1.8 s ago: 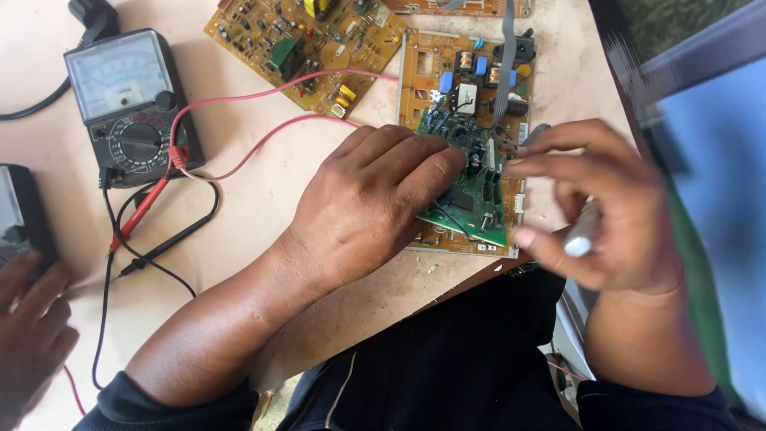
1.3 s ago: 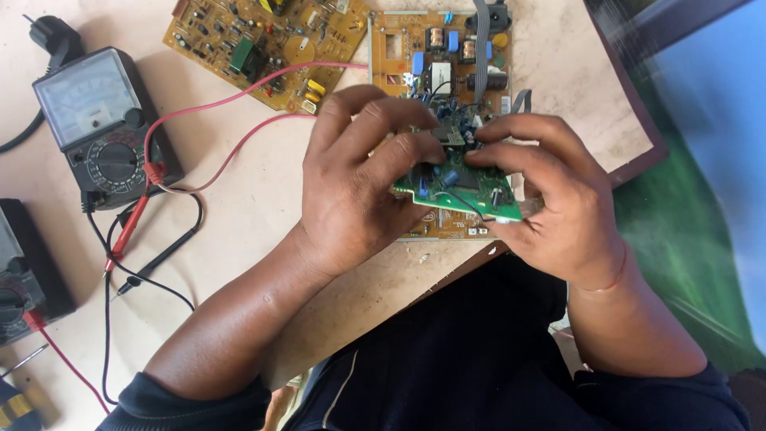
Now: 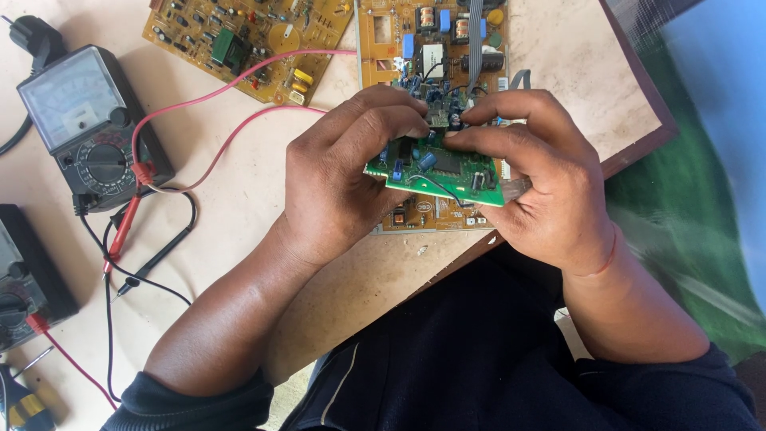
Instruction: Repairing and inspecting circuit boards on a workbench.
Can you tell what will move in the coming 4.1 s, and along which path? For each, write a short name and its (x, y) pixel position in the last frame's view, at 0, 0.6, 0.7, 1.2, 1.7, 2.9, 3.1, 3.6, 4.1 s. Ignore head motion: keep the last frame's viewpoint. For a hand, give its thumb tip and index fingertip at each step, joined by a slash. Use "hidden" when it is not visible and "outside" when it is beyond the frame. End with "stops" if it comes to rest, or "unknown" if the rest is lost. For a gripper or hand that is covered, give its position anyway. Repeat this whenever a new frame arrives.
green circuit board: (440, 146) (423, 166) (419, 168) (424, 169) (425, 168) stops
clear-handled tester screwdriver: (515, 189) (494, 249) (503, 258) (507, 244) (486, 252) (473, 257) stops
left hand: (439, 173)/(422, 131) (411, 220)/(414, 180) (397, 221)/(411, 187) (384, 280)/(412, 197) (404, 223)/(408, 160) (415, 217)/(411, 160) (414, 219)/(410, 158) stops
right hand: (455, 178)/(452, 140) (466, 228)/(445, 198) (471, 235)/(448, 208) (452, 242)/(447, 205) (448, 237)/(442, 216) (442, 248)/(436, 218) stops

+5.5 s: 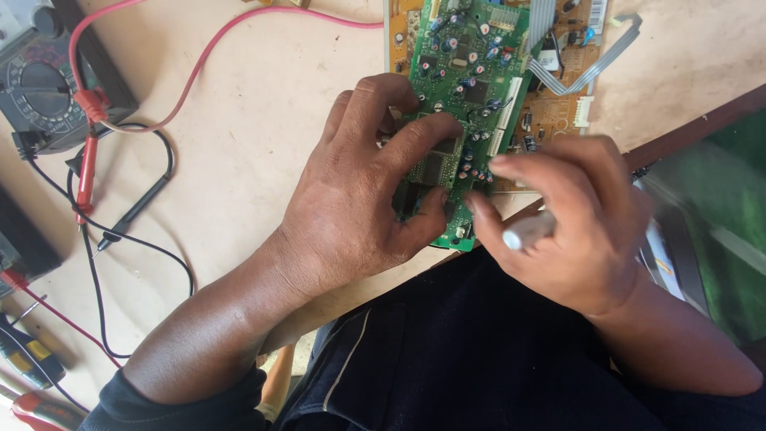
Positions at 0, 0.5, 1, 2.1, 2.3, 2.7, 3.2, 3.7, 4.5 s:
green circuit board: (462, 122) (461, 124) (472, 131) (478, 135) (479, 137) (476, 132) stops
clear-handled tester screwdriver: (530, 230) (638, 285) (573, 312) (561, 259) (565, 253) (566, 246) (570, 243) (564, 251) (549, 260)
left hand: (434, 198)/(450, 124) (434, 197)/(451, 121) (437, 205)/(456, 125) (445, 203)/(466, 132) (445, 206)/(467, 134) (451, 210)/(464, 135) (445, 208)/(462, 133) stops
right hand: (482, 191)/(501, 163) (690, 244)/(627, 207) (534, 347)/(522, 331) (492, 227)/(508, 232) (490, 228)/(507, 222) (488, 226)/(505, 219) (497, 232)/(512, 218) (495, 232)/(509, 227) (490, 234)/(500, 239)

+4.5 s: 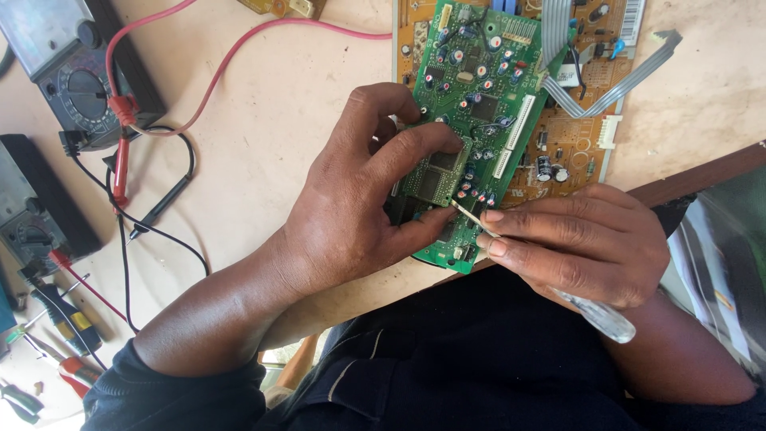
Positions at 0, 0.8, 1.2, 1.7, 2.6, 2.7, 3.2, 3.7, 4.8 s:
clear-handled tester screwdriver: (546, 275) (535, 275) (538, 276) (540, 278) (539, 277) (544, 276) (550, 273) (543, 275) (526, 280)
left hand: (440, 211)/(452, 143) (425, 215)/(451, 144) stops

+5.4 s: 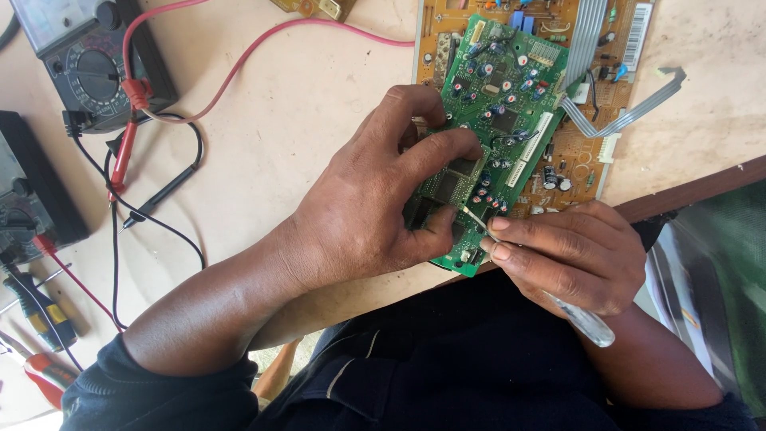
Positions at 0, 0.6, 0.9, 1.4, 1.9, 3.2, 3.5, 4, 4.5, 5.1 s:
green circuit board: (485, 145) (486, 145) (484, 145) (489, 148) (487, 145) (511, 150) (510, 151) (518, 149) (499, 159) (487, 169)
clear-handled tester screwdriver: (540, 278) (554, 283) (544, 282) (554, 285) (595, 279) (552, 275) (545, 279) (582, 259) (678, 271) (665, 239)
left hand: (441, 215)/(474, 150) (442, 212)/(473, 148) (443, 214)/(474, 150) (444, 218)/(474, 152) (451, 217)/(477, 148) (462, 209)/(475, 169) (456, 209)/(475, 164) (474, 275)/(490, 143) (467, 222)/(476, 112) (457, 227)/(483, 120)
right hand: (489, 240)/(503, 252) (496, 246)/(515, 255) (491, 243)/(506, 252) (497, 242)/(514, 250) (527, 255)/(553, 246) (479, 273)/(511, 262) (468, 275)/(507, 259) (483, 270)/(540, 238) (602, 245)/(621, 188) (550, 204)/(585, 193)

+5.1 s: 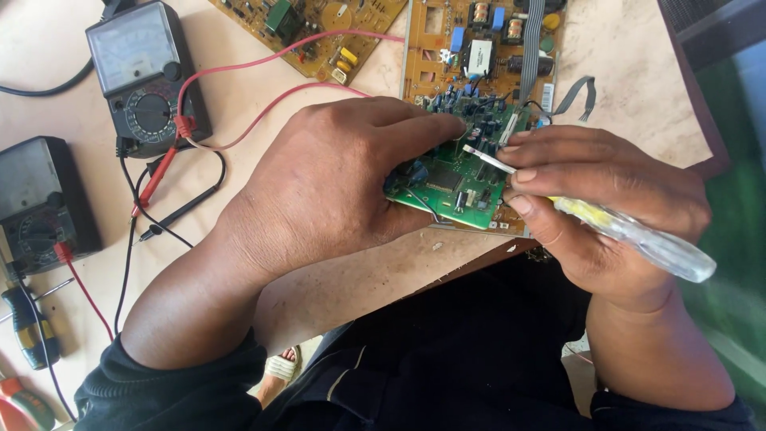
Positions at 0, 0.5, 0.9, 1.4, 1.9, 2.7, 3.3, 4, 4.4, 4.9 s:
clear-handled tester screwdriver: (584, 211) (586, 197) (584, 199) (586, 197) (595, 195) (588, 204) (571, 226) (572, 225) (565, 228) (575, 212)
left hand: (439, 210)/(456, 126) (437, 215)/(452, 128) (437, 214)/(452, 129) (431, 219)/(451, 132) (435, 215)/(454, 129) (435, 218)/(453, 133) (436, 217)/(450, 136) (436, 216)/(448, 139) (435, 218)/(445, 148) (426, 231)/(443, 154)
right hand: (505, 199)/(528, 180) (505, 185)/(527, 166) (504, 185)/(521, 164) (505, 177)/(519, 159) (516, 176)/(537, 159) (511, 180)/(525, 163) (496, 189)/(510, 174) (495, 188)/(506, 171) (485, 192)/(493, 171) (515, 217)/(537, 182)

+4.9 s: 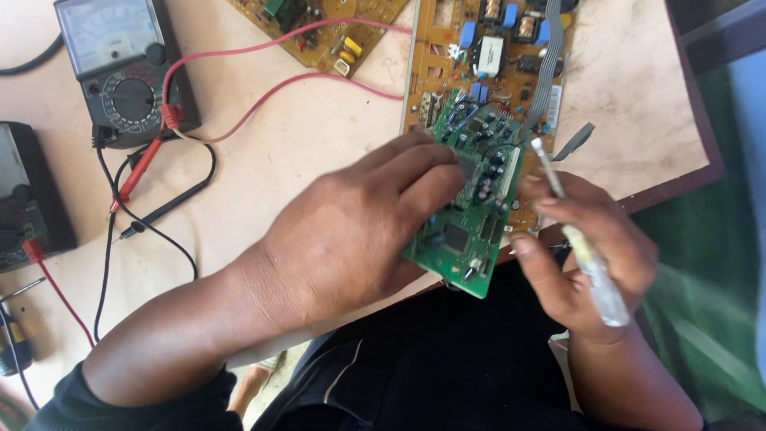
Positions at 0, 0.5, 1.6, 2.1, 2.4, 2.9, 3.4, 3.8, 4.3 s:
green circuit board: (467, 192) (468, 164) (466, 167) (464, 169) (463, 165) (467, 163) (458, 171) (453, 169) (458, 132)
clear-handled tester screwdriver: (578, 237) (544, 242) (506, 249) (544, 252) (510, 247) (473, 241) (554, 198) (562, 199) (578, 199)
left hand: (437, 252)/(460, 178) (438, 256)/(440, 183) (427, 199)/(440, 162) (427, 203)/(440, 168) (411, 216)/(414, 192) (406, 221)/(405, 201) (401, 216)/(406, 159) (398, 211)/(408, 134) (385, 159)/(412, 104)
right hand: (518, 237)/(544, 206) (506, 230)/(512, 208) (473, 232)/(476, 218) (496, 236)/(502, 213) (509, 213)/(473, 178) (494, 226)/(452, 177) (527, 186)/(508, 150) (516, 193)/(530, 174) (525, 194)/(541, 193)

